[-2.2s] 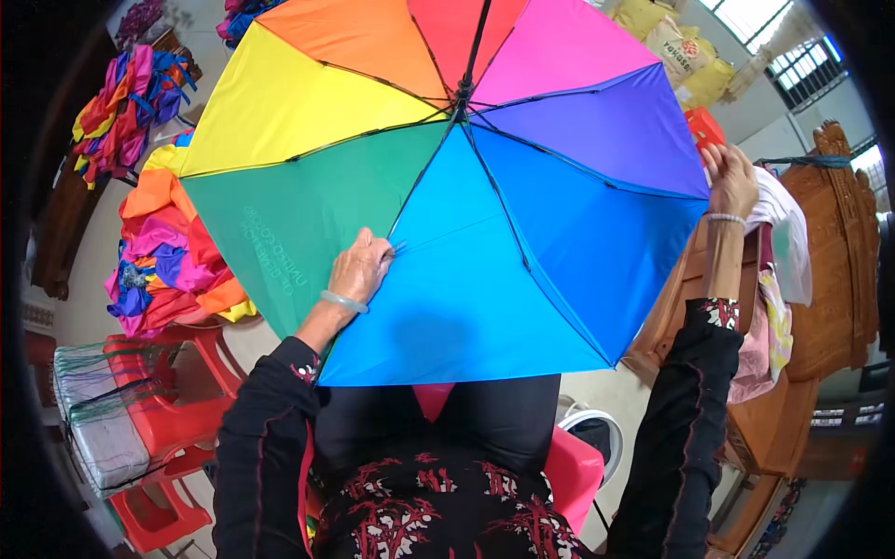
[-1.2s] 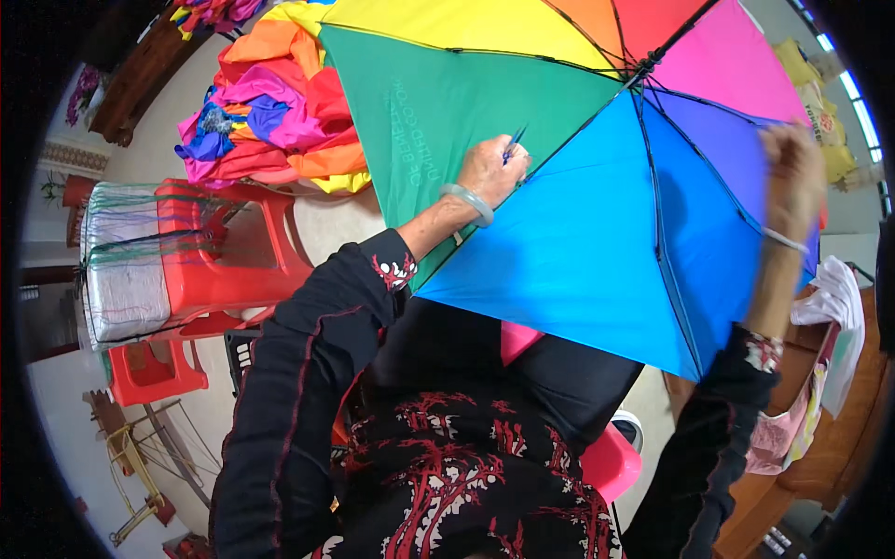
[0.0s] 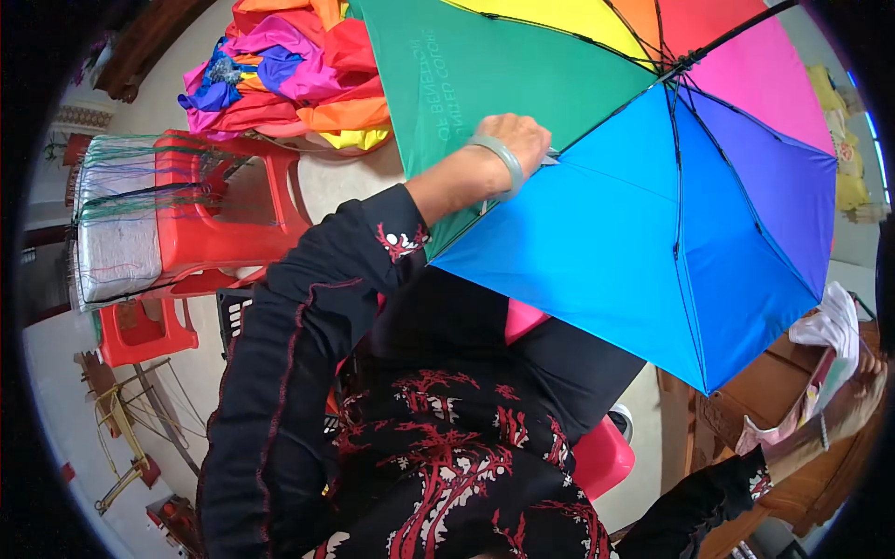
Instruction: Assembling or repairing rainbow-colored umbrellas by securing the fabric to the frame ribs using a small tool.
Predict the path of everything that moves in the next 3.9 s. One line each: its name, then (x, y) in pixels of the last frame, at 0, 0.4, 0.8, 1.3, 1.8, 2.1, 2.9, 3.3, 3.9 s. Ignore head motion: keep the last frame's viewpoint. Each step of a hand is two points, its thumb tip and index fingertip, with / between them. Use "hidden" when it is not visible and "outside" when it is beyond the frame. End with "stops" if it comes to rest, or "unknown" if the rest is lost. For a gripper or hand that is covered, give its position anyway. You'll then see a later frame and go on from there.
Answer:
open rainbow umbrella: (654, 101) (659, 98) (645, 96) (660, 99) (646, 85) (637, 78) (617, 97) (603, 103) (597, 108)
small blue thread snips: (550, 158) (556, 149) (483, 71) (489, 112) (552, 168) (551, 159) (530, 145) (524, 143) (522, 137)
needle with dark thread: (870, 356) (832, 348) (798, 340) (799, 324) (734, 310) (741, 311) (589, 145) (561, 148) (545, 162)
left hand: (526, 149)/(526, 149) (531, 155)/(530, 154) (465, 80)/(464, 71) (475, 123)/(471, 110) (543, 191)/(529, 174) (540, 173)/(526, 160) (544, 159)/(535, 170) stops

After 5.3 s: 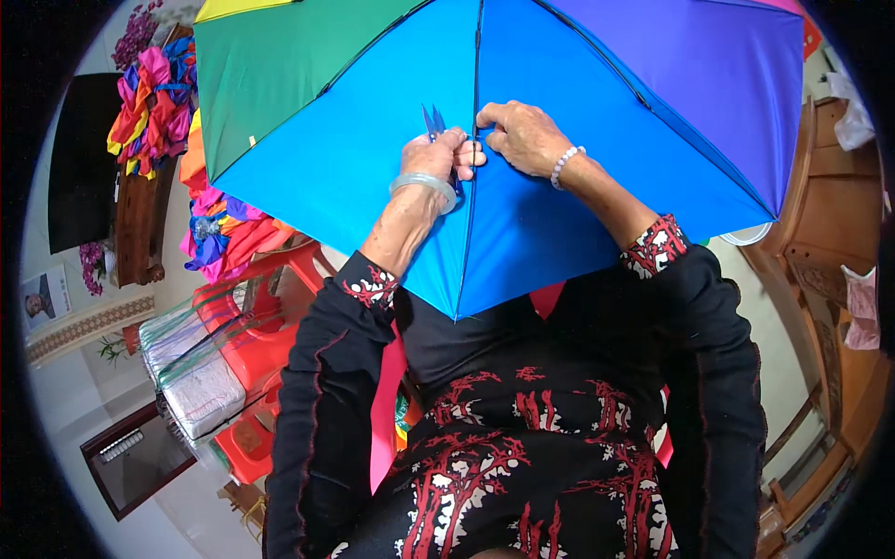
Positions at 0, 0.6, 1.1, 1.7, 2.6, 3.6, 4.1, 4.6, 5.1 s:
open rainbow umbrella: (482, 56) (480, 56) (483, 62) (485, 63) (484, 66) (486, 48) (488, 33) stops
small blue thread snips: (435, 129) (423, 131) (424, 131) (426, 128) (434, 127) (462, 122) (446, 124) (443, 125) (436, 131)
needle with dark thread: (477, 129) (473, 125) (473, 126) (473, 126) (479, 130) hidden (498, 100) (482, 122) (486, 119)
left hand: (457, 128)/(463, 138) (445, 126)/(455, 135) (448, 129)/(454, 138) (449, 128)/(455, 136) (458, 129)/(463, 140) (488, 128)/(478, 146) (470, 131)/(475, 140) (472, 131)/(476, 140) (461, 132)/(473, 144)

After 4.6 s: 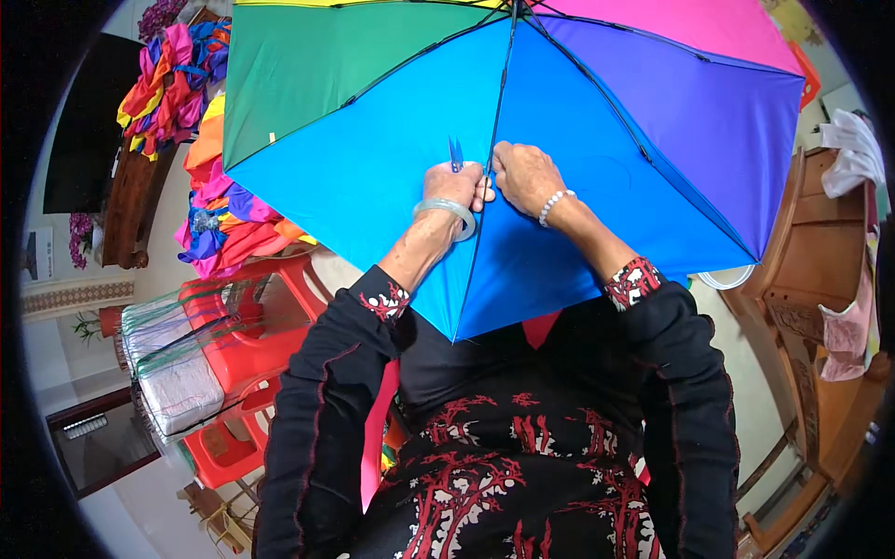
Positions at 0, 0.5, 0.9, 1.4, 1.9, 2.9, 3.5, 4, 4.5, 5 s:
open rainbow umbrella: (508, 73) (508, 75) (506, 76) (505, 77) (506, 75) (508, 77) (512, 75) (514, 62) (529, 43) (522, 45)
small blue thread snips: (456, 157) (449, 161) (444, 162) (460, 156) (462, 155) (467, 154) (469, 153) (466, 153) (436, 134) (441, 145)
needle with dark thread: (492, 158) (497, 156) (502, 166) (509, 162) (503, 165) (507, 168) (771, 103) (856, 155) (569, 127) (489, 134)
left hand: (483, 165)/(485, 174) (472, 165)/(482, 178) (464, 164)/(475, 176) (482, 162)/(483, 172) (485, 166)/(486, 176) (488, 165)/(488, 175) (488, 163)/(488, 174) (476, 167)/(464, 159) (466, 139)/(467, 147) (458, 144)/(456, 149)
right hand: (505, 168)/(505, 165) (505, 171)/(513, 164) (513, 196)/(517, 171) (515, 181)/(518, 167) (508, 163)/(509, 177) (513, 165)/(513, 169) (799, 104)/(784, 92) unknown

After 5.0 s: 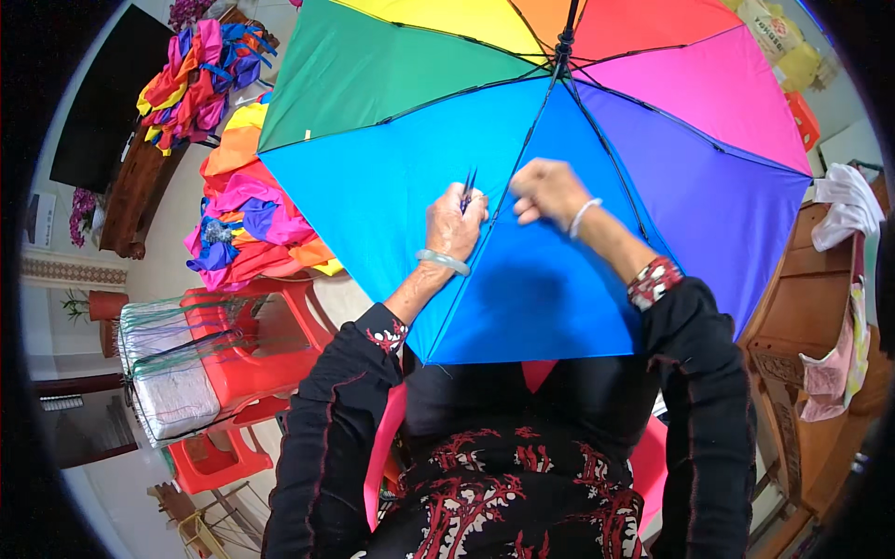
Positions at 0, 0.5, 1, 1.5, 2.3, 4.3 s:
small blue thread snips: (467, 193) (486, 195) (499, 200) (455, 187) (498, 195) (490, 218)
needle with dark thread: (512, 187) (738, 147) (736, 96) (485, 205) (806, 134) hidden
left hand: (484, 194)/(480, 199) (496, 211)/(483, 212) (509, 208)/(502, 206) (483, 189)/(483, 202) (505, 211)/(498, 214) (483, 234)/(476, 231)
right hand: (522, 178)/(522, 180) (741, 139)/(743, 141) (735, 98)/(731, 97) (491, 215)/(492, 213) (821, 145)/(806, 121) unknown

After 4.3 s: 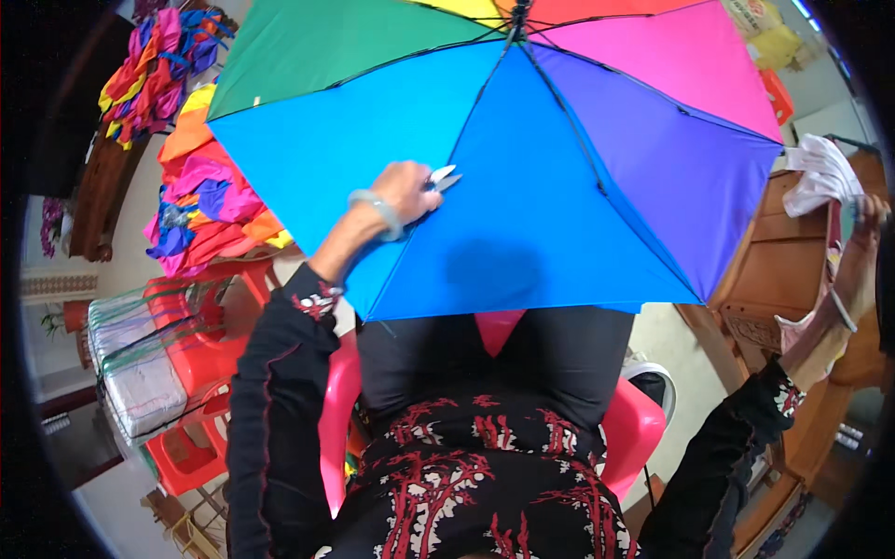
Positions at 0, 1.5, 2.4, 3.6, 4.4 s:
open rainbow umbrella: (509, 78) (515, 73) (496, 107) stops
small blue thread snips: (439, 180) (456, 180) (440, 178) (444, 189) (419, 195)
needle with dark thread: (864, 207) (722, 215) (482, 161) (481, 188) (472, 187)
left hand: (432, 197)/(426, 195) (455, 197)/(442, 192) (459, 191)/(458, 202) (465, 190)/(470, 198) (442, 188)/(448, 195)

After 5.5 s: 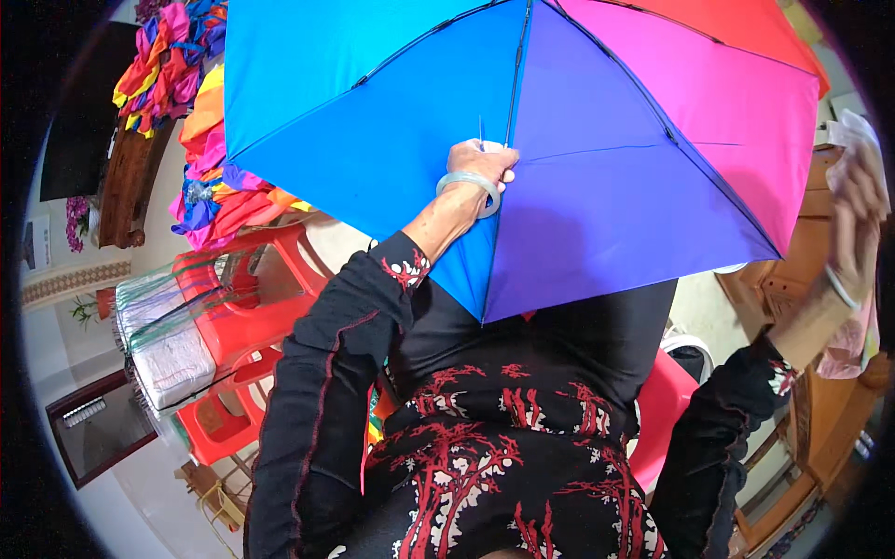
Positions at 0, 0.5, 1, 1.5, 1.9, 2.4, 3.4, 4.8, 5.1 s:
open rainbow umbrella: (522, 59) (521, 55) (523, 57) (522, 57) (517, 56) (522, 59) (515, 56) (537, 27) (540, 28)
small blue thread snips: (481, 137) (475, 142) (470, 145) (457, 148) (461, 145) (478, 141) (481, 137) (459, 114) (470, 118)
needle with dark thread: (846, 151) (522, 131) (508, 144) (518, 145) (516, 149) (524, 140) (853, 154) (567, 64) (715, 81)
left hand: (516, 147)/(506, 159) (497, 145)/(502, 152) (500, 145)/(501, 154) (482, 144)/(489, 152) (484, 142)/(489, 152) (500, 142)/(501, 158) (511, 157)/(496, 155) (472, 117)/(464, 124) (489, 132)/(474, 138)

